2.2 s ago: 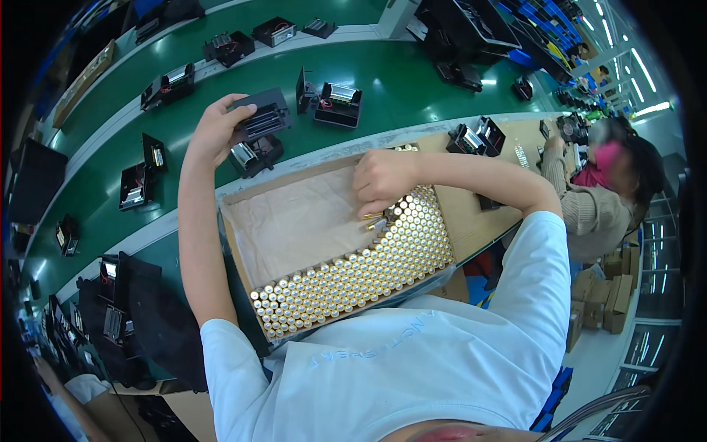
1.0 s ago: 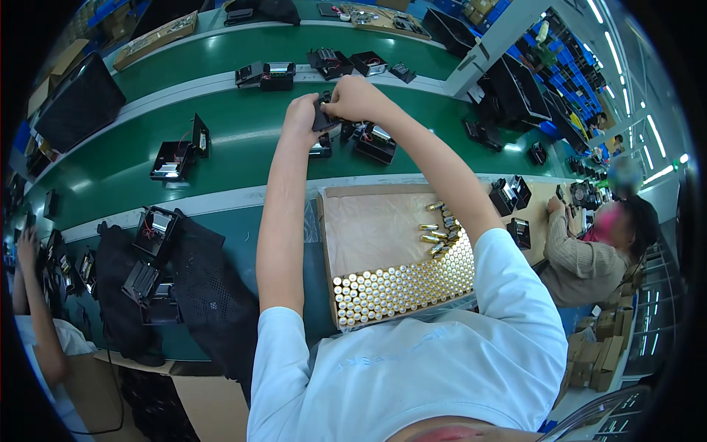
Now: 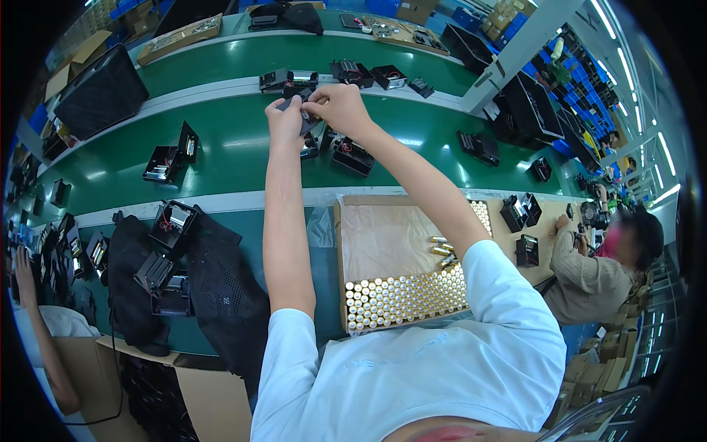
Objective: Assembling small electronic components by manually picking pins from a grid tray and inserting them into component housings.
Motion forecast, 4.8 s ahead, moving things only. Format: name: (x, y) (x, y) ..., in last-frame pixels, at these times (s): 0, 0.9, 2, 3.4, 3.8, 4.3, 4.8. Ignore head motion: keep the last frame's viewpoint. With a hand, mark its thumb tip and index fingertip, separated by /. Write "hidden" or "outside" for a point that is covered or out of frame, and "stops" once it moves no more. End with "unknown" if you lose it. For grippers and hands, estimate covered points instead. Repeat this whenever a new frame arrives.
black housing with battery lid: (305, 122) (276, 119) (255, 114) (275, 113) (269, 109) (177, 126) (177, 126)
black housing with battery lid: (351, 155) (351, 155) (351, 155) (351, 155) (351, 155) (352, 143) (416, 144)
handful of gold batteries: (308, 108) (284, 113) (276, 109) (264, 114) hidden hidden hidden
left hand: (297, 99)/(284, 101) (282, 109)/(259, 101) (290, 120)/(257, 97) (260, 120)/(231, 106) (252, 134)/(237, 125) (292, 129)/(292, 114) (346, 133)/(341, 114)
right hand: (306, 104)/(311, 104) (268, 89)/(278, 90) (288, 106)/(303, 107) (258, 101)/(269, 106) (321, 125)/(324, 113) (372, 165)/(371, 146) (345, 122)/(345, 123)

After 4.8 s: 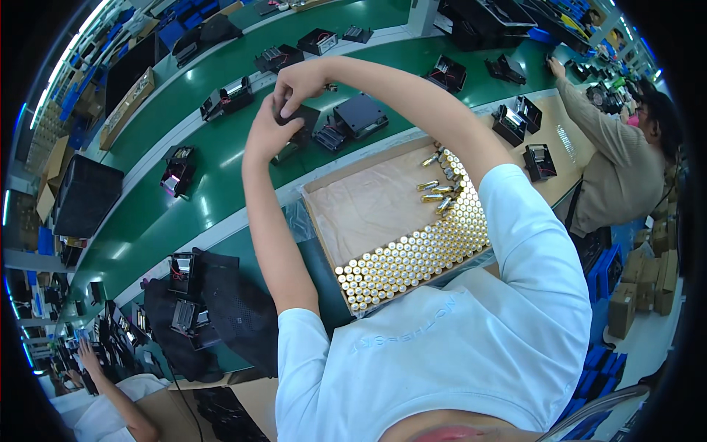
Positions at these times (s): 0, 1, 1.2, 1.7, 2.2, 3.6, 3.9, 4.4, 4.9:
black housing with battery lid: (296, 126) (249, 130) (244, 131) (240, 134) (235, 129) (224, 136) (218, 139) (201, 153) (192, 165)
black housing with battery lid: (353, 119) (353, 119) (353, 119) (353, 119) (353, 119) (353, 119) (353, 119) (353, 119) (202, 202)
black housing with battery lid: (446, 74) (446, 74) (446, 74) (446, 74) (446, 74) (446, 74) (446, 74) (446, 74) (255, 154)
left hand: (294, 116)/(282, 101) (252, 121)/(242, 114) (246, 121)/(238, 113) (239, 114)/(242, 107) (245, 112)/(238, 117) (233, 130)/(213, 131) (224, 137)/(204, 137) (200, 152)/(184, 152) (214, 183)/(185, 202)
right hand: (286, 107)/(290, 107) (218, 89)/(220, 93) (211, 98)/(212, 100) (206, 112)/(207, 114) (237, 116)/(234, 116) (394, 183)/(392, 179) (342, 183)/(337, 183) (223, 156)/(216, 146) (280, 161)/(256, 140)

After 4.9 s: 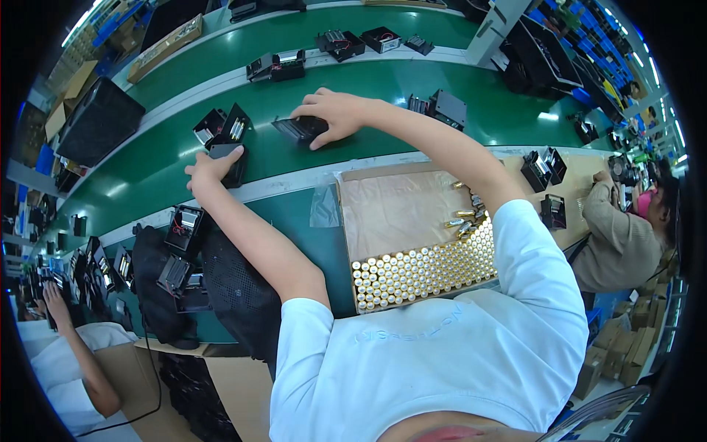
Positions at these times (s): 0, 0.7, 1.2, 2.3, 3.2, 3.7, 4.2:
black housing with battery lid: (221, 125) (205, 129) (214, 136) (214, 136) (214, 136) (214, 136) hidden
black housing with battery lid: (226, 164) (239, 141) (239, 141) (280, 89) (364, 92) (397, 104) (385, 108)
black housing with battery lid: (304, 128) (313, 226) (321, 213) stops
black housing with battery lid: (439, 108) (439, 108) (384, 116) (269, 209) stops
handful of gold batteries: hidden hidden hidden (467, 221) (448, 222) (433, 89) (405, 84)
left hand: (239, 149)/(202, 160) (208, 140)/(183, 147) (253, 103)/(244, 91) (274, 75)/(274, 80) (351, 87)/(336, 72) (375, 96)/(376, 79) (360, 81)/(358, 83)
right hand: (316, 145)/(297, 117) (328, 224)/(292, 218) (389, 129)/(377, 106) (428, 198)/(426, 190) (448, 221)/(441, 214) (409, 94)/(405, 88) (385, 91)/(379, 79)

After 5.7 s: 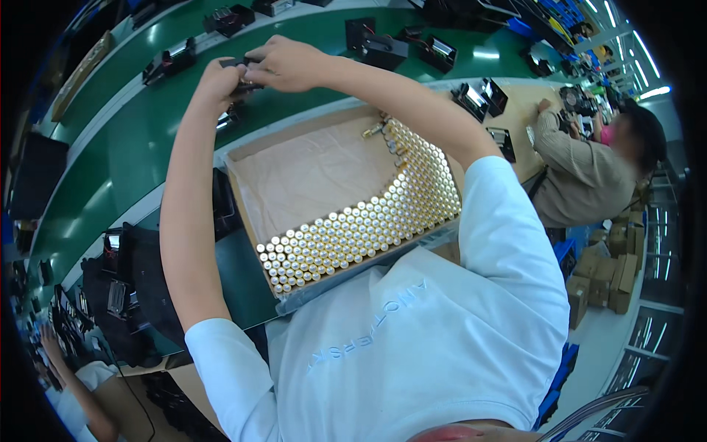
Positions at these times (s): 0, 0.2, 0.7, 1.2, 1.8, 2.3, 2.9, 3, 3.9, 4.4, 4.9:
black housing with battery lid: (234, 88) (245, 79) (67, 207) stops
black housing with battery lid: (378, 46) (378, 46) (378, 46) (378, 46) (342, 75) (291, 51) (228, 80) (228, 84) (152, 121) (146, 126) (132, 115)
handful of gold batteries: (244, 75) (248, 64) (137, 121) (62, 195) stops
handful of gold batteries: hidden hidden hidden (385, 198) (382, 93) (283, 48) (239, 68) (236, 64) (211, 78) (192, 99) (162, 104)
left hand: (250, 65)/(248, 60) (232, 62)/(228, 59) (230, 48)/(227, 27) (295, 37)/(297, 25) (291, 77)/(301, 61) (259, 54)/(261, 48) (234, 58)/(238, 55) (230, 63)/(233, 59) (213, 79)/(201, 71) (190, 97)/(171, 84) (169, 106)/(147, 93)
right hand: (258, 74)/(255, 66) (291, 97)/(285, 91) (386, 202)/(389, 193) (381, 201)/(391, 185) (366, 65)/(390, 93) (257, 26)/(294, 38) (225, 56)/(258, 53) (225, 63)/(255, 58) (186, 65)/(201, 56) (190, 90)/(205, 96) (166, 95)/(181, 97)

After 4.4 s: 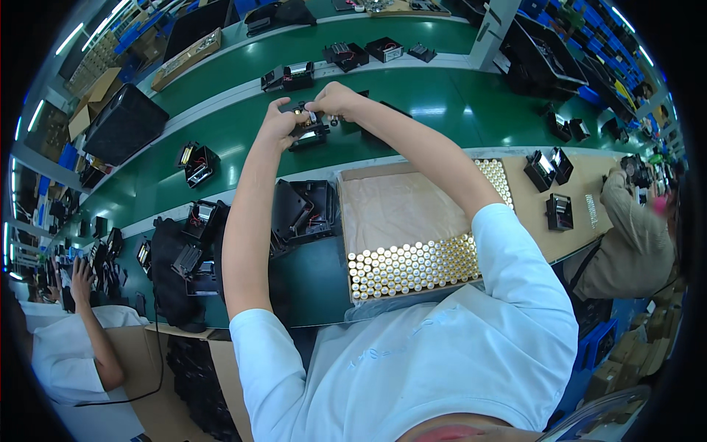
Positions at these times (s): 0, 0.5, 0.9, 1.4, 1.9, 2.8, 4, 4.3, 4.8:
black housing with battery lid: (304, 124) (288, 114) (280, 118) (259, 115) (250, 137) (250, 139) (223, 143) (216, 144) (206, 151)
black housing with battery lid: (387, 116) (387, 116) (387, 116) (387, 116) (292, 122) (373, 137) (391, 150) stops
handful of gold batteries: (308, 116) (280, 112) (279, 119) (263, 126) hidden hidden hidden hidden hidden
left hand: (307, 114)/(289, 97) (288, 116)/(267, 97) (271, 136)/(267, 130) (262, 178)/(255, 166) (258, 188)/(252, 175) (257, 188)/(248, 177) (245, 191)/(233, 177) (237, 195)/(222, 175) (223, 207)/(204, 187)
right hand: (307, 108)/(320, 118) (286, 106)/(298, 112) (283, 106)/(292, 115) (273, 116)/(276, 118) (312, 159)/(315, 152) (391, 157)/(395, 151) (412, 163)/(415, 159) stops

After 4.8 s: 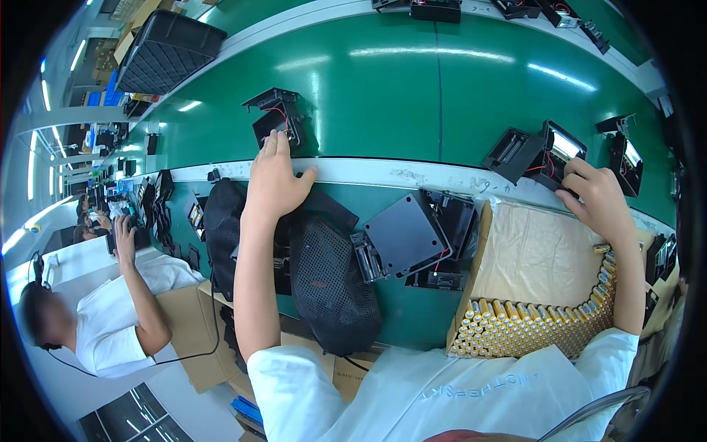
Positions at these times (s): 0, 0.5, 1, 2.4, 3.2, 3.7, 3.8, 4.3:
black housing with battery lid: (276, 117) (241, 137) (224, 137) (229, 251) stops
black housing with battery lid: (544, 156) (540, 153) (540, 149) (565, 126) (566, 101) (573, 99) (571, 101) (572, 111)
black housing with battery lid: (624, 158) (624, 158) (624, 158) (639, 222) (644, 219) (657, 260) stops
left hand: (302, 168)/(276, 137) (257, 139)/(261, 136) (246, 137)/(245, 138) (558, 122)/(561, 100) (582, 82)/(570, 71) (585, 88)/(575, 79) (586, 91)/(576, 81) (587, 103)/(581, 95)
right hand: (566, 193)/(571, 190) (565, 192)/(571, 188) (565, 190)/(570, 187) (616, 212)/(619, 210) (638, 223)/(641, 217) (594, 256)/(598, 250) (590, 253)/(594, 248) (599, 251)/(604, 250)

